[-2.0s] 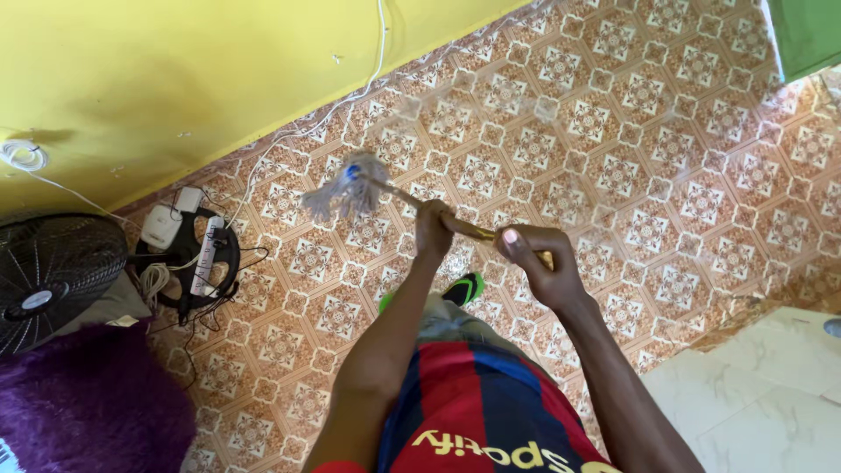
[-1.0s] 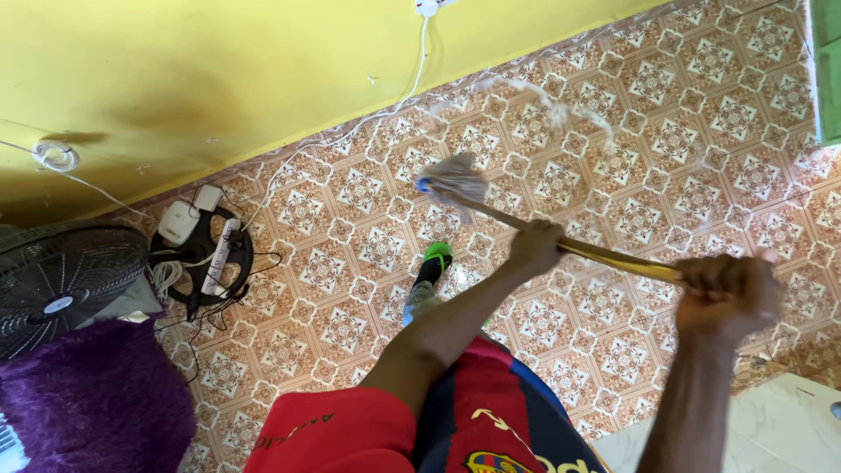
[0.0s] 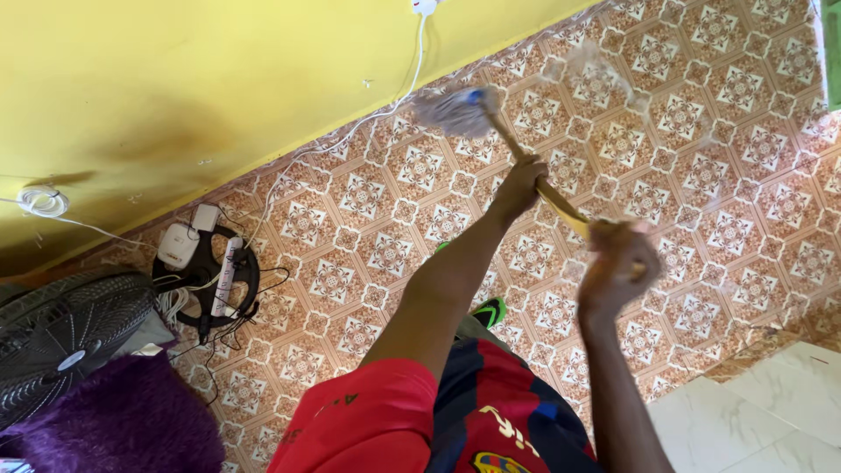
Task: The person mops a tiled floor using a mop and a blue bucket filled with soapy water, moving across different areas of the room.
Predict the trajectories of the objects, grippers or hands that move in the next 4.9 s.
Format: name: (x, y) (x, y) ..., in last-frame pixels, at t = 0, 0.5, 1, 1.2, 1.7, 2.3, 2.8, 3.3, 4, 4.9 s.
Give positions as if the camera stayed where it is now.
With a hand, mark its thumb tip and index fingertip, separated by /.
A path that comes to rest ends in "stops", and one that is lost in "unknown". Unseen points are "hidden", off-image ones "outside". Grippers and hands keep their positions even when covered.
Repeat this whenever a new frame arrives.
string mop with wooden handle: (510, 142) (532, 159) (593, 201) (620, 194) (624, 248) (678, 377) (721, 398) (672, 366) (623, 452) (568, 428)
left hand: (546, 176)/(544, 181) (561, 202)/(560, 197) (613, 257)/(600, 254) (612, 253)/(603, 250) (608, 310)/(609, 306) (644, 402)/(652, 399) (648, 414)/(666, 413) (623, 401)/(633, 393) (597, 451)/(609, 449) (535, 444)/(544, 450)
right hand: (616, 228)/(597, 245) (659, 234)/(628, 258) (728, 308)/(693, 322) (662, 286)/(639, 314) (778, 423)/(728, 450) outside outside outside outside outside

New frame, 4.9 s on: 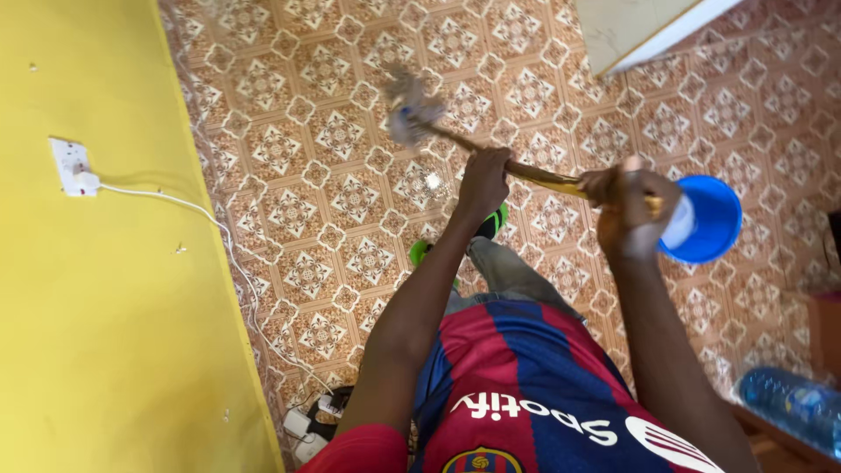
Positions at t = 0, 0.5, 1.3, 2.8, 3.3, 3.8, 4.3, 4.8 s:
string mop with wooden handle: (460, 141) (467, 213) (572, 135) outside outside outside outside outside
left hand: (505, 172)/(512, 165) (532, 222)/(540, 212) (584, 193)/(585, 160) outside outside outside outside outside
right hand: (635, 162)/(616, 203) (739, 168)/(726, 213) (645, 196)/(633, 219) outside outside outside outside outside

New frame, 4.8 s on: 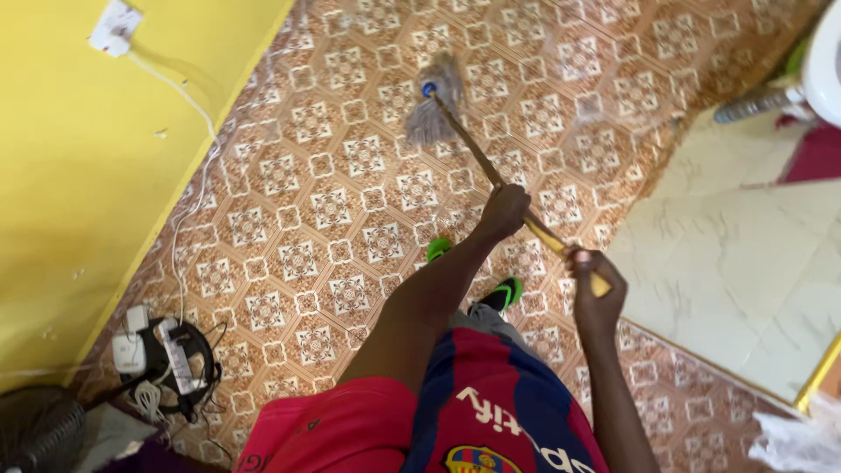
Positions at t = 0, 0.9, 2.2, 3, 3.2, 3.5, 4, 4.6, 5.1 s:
string mop with wooden handle: (481, 159) (377, 237) (265, 1) (292, 36) (310, 31) outside outside outside outside
left hand: (528, 216)/(526, 212) (447, 212)/(445, 217) (348, 19)/(351, 25) (388, 48)/(383, 54) (411, 41)/(407, 44) (417, 17)/(415, 32) (399, 30)/(397, 37) (465, 26)/(458, 42) (459, 31)/(451, 35)
right hand: (585, 254)/(573, 258) (507, 213)/(498, 224) outside/(321, 12) outside outside outside (360, 39)/(367, 49) outside (399, 33)/(409, 52)

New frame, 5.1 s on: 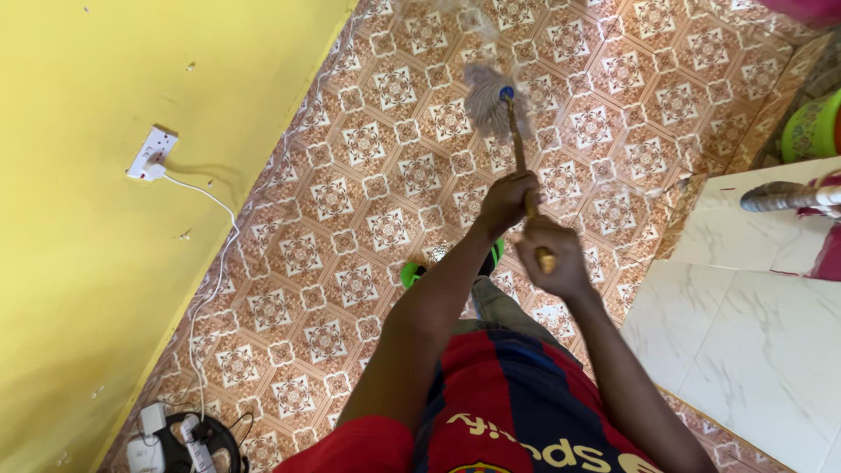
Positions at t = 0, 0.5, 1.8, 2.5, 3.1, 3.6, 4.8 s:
string mop with wooden handle: (519, 150) (483, 171) (301, 218) outside outside outside outside
left hand: (548, 193)/(538, 194) (553, 208)/(546, 199) (367, 198)/(368, 203) (418, 12)/(411, 31) outside outside outside
right hand: (524, 239)/(535, 255) (646, 208)/(647, 248) (386, 148)/(399, 169) outside outside outside outside

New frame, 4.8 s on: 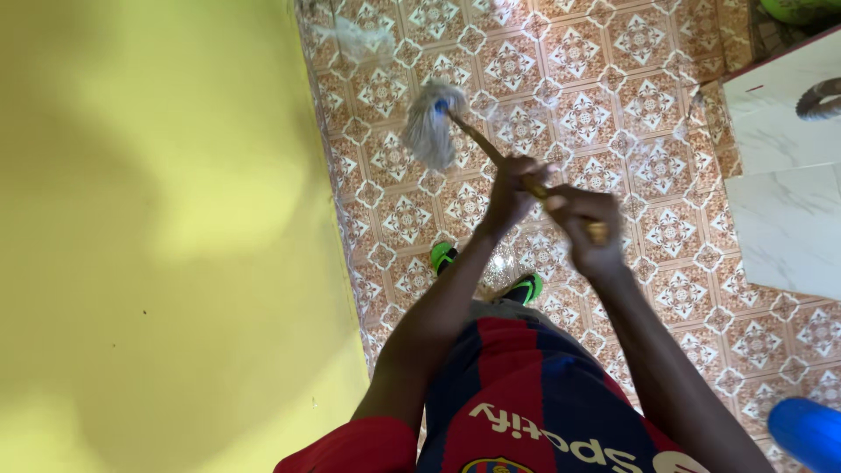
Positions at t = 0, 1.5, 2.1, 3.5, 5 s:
string mop with wooden handle: (485, 146) (617, 172) (709, 273) outside outside
left hand: (552, 171)/(541, 187) (648, 229)/(628, 234) (774, 347)/(746, 347) outside/(834, 357) outside
right hand: (557, 206)/(556, 227) (684, 269)/(664, 281) outside outside outside

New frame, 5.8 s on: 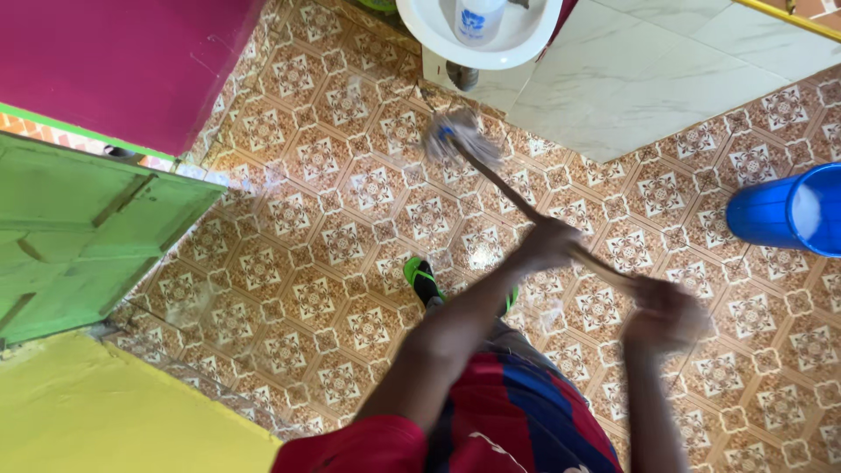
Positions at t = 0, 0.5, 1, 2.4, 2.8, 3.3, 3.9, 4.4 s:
string mop with wooden handle: (513, 196) (512, 183) (476, 207) (384, 249) (324, 325) (335, 468) outside (94, 467)
left hand: (579, 260)/(577, 255) (597, 204)/(593, 208) (578, 224)/(568, 226) (477, 224)/(476, 224) (410, 255)/(407, 256) (367, 369)/(362, 363) (312, 397)/(315, 401) (194, 394)/(171, 405)
right hand: (695, 297)/(669, 296) (700, 208)/(685, 236) (744, 213)/(699, 229) (584, 137)/(567, 190) (354, 197)/(398, 241) (313, 401)/(349, 396) outside/(334, 468) outside

